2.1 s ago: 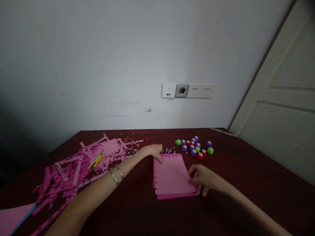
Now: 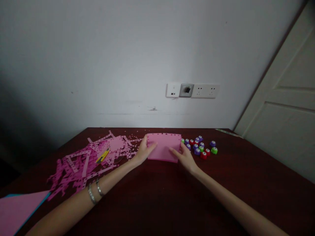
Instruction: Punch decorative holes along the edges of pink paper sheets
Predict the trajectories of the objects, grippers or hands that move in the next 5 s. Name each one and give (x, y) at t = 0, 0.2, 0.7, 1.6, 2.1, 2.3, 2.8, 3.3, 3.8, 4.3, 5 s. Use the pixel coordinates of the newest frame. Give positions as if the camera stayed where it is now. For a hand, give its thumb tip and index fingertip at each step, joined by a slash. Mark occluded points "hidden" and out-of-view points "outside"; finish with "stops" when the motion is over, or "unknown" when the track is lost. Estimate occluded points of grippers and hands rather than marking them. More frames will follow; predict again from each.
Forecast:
light pink punched paper sheet: (163, 147) (164, 146) (193, 128) (209, 142) (219, 152) (219, 154) (221, 156) (217, 161) (215, 163) (214, 164) (200, 199)
dark pink paper stack: (163, 147) (164, 146) (193, 128) (209, 142) (219, 152) (219, 154) (221, 156) (217, 161) (215, 163) (214, 164) (200, 199)
left hand: (157, 142)/(154, 134) (153, 149)/(151, 139) (163, 153)/(167, 145) (193, 164)/(194, 152) (152, 150)/(147, 142) (171, 156)/(168, 145) (157, 156)/(156, 145) (175, 162)/(176, 151) (173, 171)/(174, 156) (180, 170)/(182, 156) (171, 156)/(176, 153)
right hand: (171, 147)/(172, 142) (170, 150)/(172, 143) (201, 130)/(200, 127) (220, 143)/(221, 139) (229, 151)/(230, 146) (229, 153)/(230, 148) (232, 155)/(231, 149) (228, 162)/(229, 156) (225, 162)/(225, 156) (224, 164)/(224, 157) (206, 181)/(204, 185)

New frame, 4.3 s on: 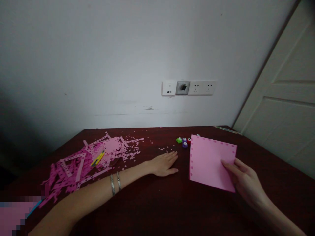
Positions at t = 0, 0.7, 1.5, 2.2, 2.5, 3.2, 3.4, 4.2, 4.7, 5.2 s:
light pink punched paper sheet: (212, 163) (198, 199) (188, 198) stops
dark pink paper stack: (212, 163) (198, 199) (188, 198) stops
bunch of colorful craft punches: (186, 142) (186, 142) (186, 142) (186, 142) (195, 140) (175, 133) (169, 132) (165, 133) stops
purple craft punch: hidden (210, 141) (210, 141) (210, 141) (205, 140) (195, 133) (195, 133) (195, 133) (185, 130) (186, 130)
left hand: (177, 170)/(179, 156) (167, 156)/(173, 153) (137, 131)/(141, 126) (186, 156)/(176, 134) (192, 152)/(184, 132) (175, 144)/(173, 130) (168, 140)/(166, 127) (172, 152)/(176, 145) (163, 155)/(168, 151) (141, 142)/(144, 141)
right hand: (221, 163)/(221, 157) (203, 182)/(201, 186) (133, 175)/(133, 160) (208, 158)/(217, 138) (199, 153)/(205, 132) (176, 143)/(180, 126) (169, 141)/(173, 124) (199, 134)/(201, 130) (185, 133)/(183, 127) (184, 179)/(176, 167)

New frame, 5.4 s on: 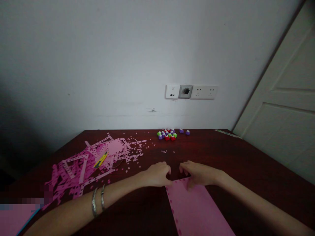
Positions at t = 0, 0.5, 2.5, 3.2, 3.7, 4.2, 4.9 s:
light pink punched paper sheet: (197, 208) (196, 209) (176, 169) (178, 174) stops
dark pink paper stack: (197, 208) (196, 209) (176, 169) (178, 174) stops
yellow utility knife: (101, 160) (101, 160) (101, 160) (101, 160) hidden hidden (102, 121)
left hand: (173, 181)/(170, 174) (178, 193)/(172, 185) unknown
right hand: (190, 190)/(183, 176) (190, 190)/(188, 179) (185, 166)/(182, 153) (183, 163)/(186, 165) (186, 159)/(188, 163) (187, 161)/(189, 164) (185, 161)/(185, 165)

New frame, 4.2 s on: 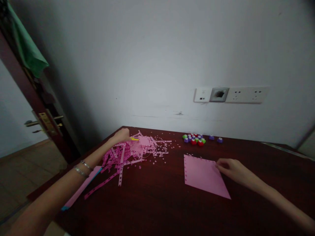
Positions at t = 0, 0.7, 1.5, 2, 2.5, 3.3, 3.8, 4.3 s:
light pink punched paper sheet: (204, 175) (204, 175) (204, 175) (201, 172) (195, 152) (168, 181) (163, 183) (164, 179)
dark pink paper stack: (204, 175) (204, 175) (204, 175) (204, 175) (204, 175) (199, 169) stops
yellow utility knife: hidden (139, 118) (230, 164) (219, 170) (243, 163) (203, 165) (197, 163) (190, 168)
right hand: (216, 166)/(218, 171) (213, 164)/(213, 168) (222, 156)/(222, 165) (212, 165)/(210, 171) (234, 160)/(230, 167) (203, 183)/(206, 172) (201, 170)/(198, 170) (192, 171)/(189, 168)

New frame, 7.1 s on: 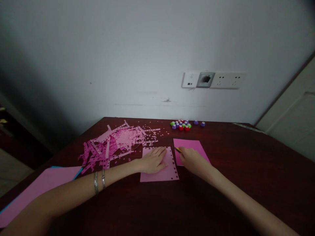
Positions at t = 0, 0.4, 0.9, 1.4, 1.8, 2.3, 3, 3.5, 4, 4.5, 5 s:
light pink punched paper sheet: (158, 164) (159, 164) (159, 164) (158, 164) (158, 164) (158, 164) (158, 164) (158, 163) (162, 167) (163, 159) (158, 167)
yellow utility knife: (178, 150) (173, 152) (171, 152) (171, 154) (170, 156) (173, 162) (178, 177) (182, 187) (189, 175) (182, 158) (172, 151)
right hand: (183, 153)/(180, 154) (178, 159)/(173, 156) (176, 161)/(173, 159) (175, 163)/(171, 159) (176, 168)/(171, 160) (182, 179)/(173, 163) (189, 199)/(175, 178) (190, 215)/(176, 187) (206, 209)/(186, 178) (193, 169)/(181, 156) (177, 156)/(168, 149)

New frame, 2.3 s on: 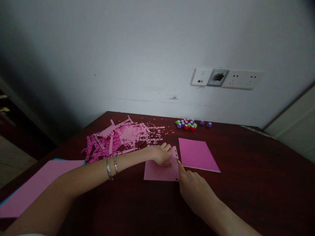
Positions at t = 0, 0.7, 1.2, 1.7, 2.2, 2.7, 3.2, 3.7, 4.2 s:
light pink punched paper sheet: (162, 163) (163, 163) (163, 162) (167, 167) (168, 159) (163, 166) stops
yellow utility knife: (179, 163) (184, 179) (187, 189) (197, 178) (190, 160) (179, 151) (175, 150) (172, 150) (172, 151)
left hand: (174, 166)/(174, 150) (174, 166)/(175, 149) (175, 165)/(174, 149) (172, 161)/(168, 146) (171, 167)/(173, 156) (168, 166)/(169, 153) stops
right hand: (189, 181)/(179, 164) (196, 202)/(180, 179) (196, 219)/(181, 188) (215, 215)/(194, 181) (202, 172)/(189, 157) (184, 157)/(174, 149) (180, 156)/(171, 148) (178, 159)/(173, 155) (178, 162)/(171, 150)

